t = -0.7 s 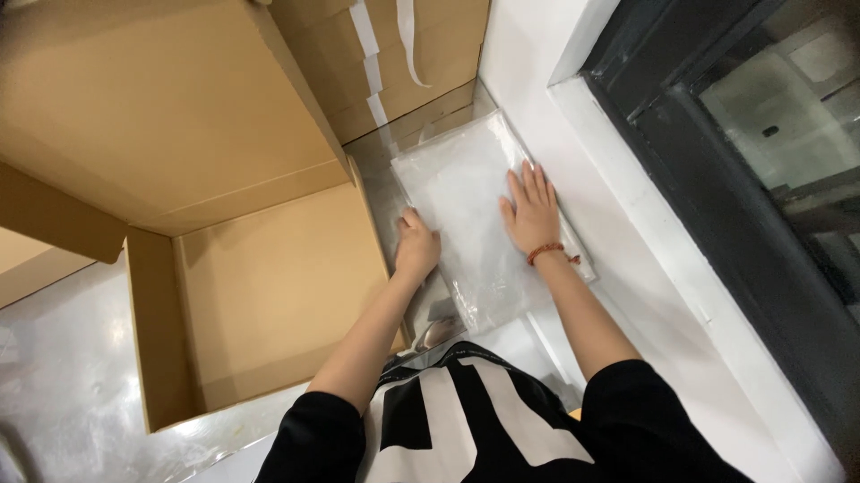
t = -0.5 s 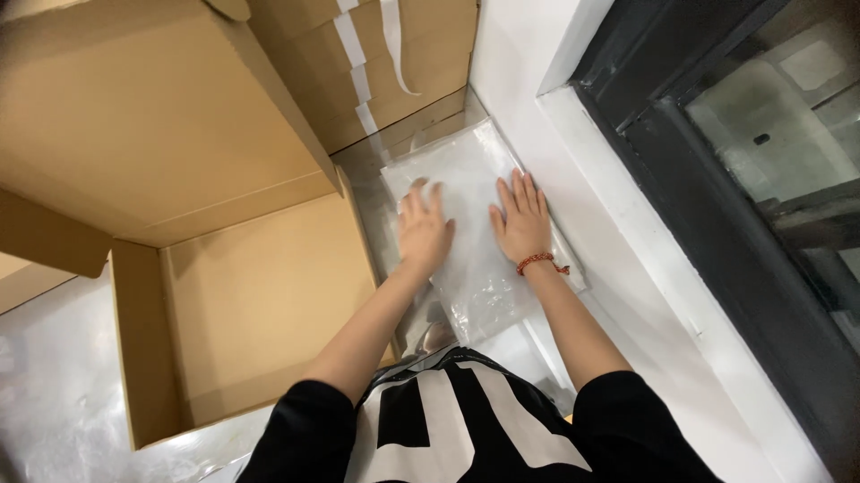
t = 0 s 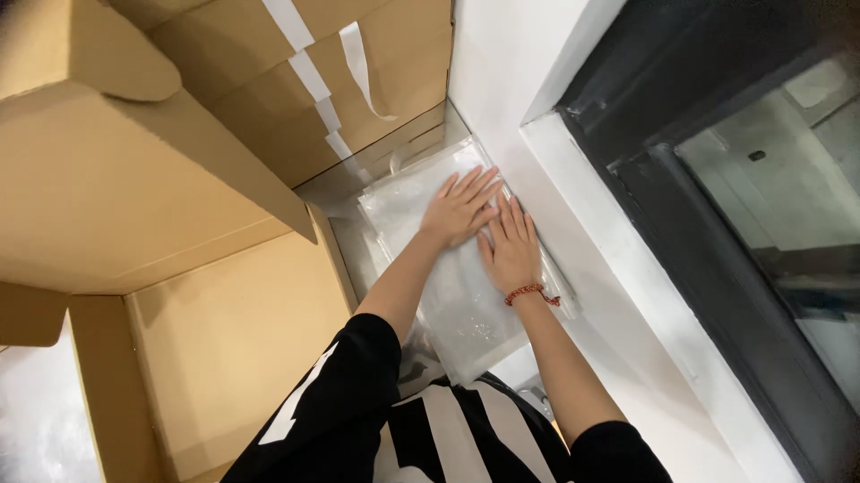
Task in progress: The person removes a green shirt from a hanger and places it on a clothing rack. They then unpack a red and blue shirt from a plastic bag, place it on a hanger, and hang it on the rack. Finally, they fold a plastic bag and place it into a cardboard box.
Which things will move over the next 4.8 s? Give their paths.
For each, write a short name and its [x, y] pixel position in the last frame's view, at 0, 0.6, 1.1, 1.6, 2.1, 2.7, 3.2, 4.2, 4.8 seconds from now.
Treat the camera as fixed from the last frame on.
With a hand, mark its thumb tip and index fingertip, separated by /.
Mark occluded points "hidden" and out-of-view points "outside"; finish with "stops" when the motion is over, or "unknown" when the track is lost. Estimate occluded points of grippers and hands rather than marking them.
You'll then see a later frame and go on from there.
brown cardboard box with hinged lid: [188, 275] [188, 275] [188, 275] [188, 275] [188, 275] [193, 296] [244, 341] [209, 384] [173, 437]
left hand: [498, 212]/[499, 182] [445, 187]/[444, 155] [485, 290]/[479, 245] [480, 314]/[476, 267] [250, 396]/[243, 365] outside/[83, 468] [102, 467]/[105, 434] outside/[63, 451] outside
right hand: [479, 235]/[485, 204] [479, 236]/[485, 206] [484, 246]/[486, 215] [528, 308]/[528, 276] [418, 275]/[432, 235] [263, 145]/[300, 165] [376, 340]/[386, 313] [316, 408]/[334, 374] [302, 444]/[317, 401]

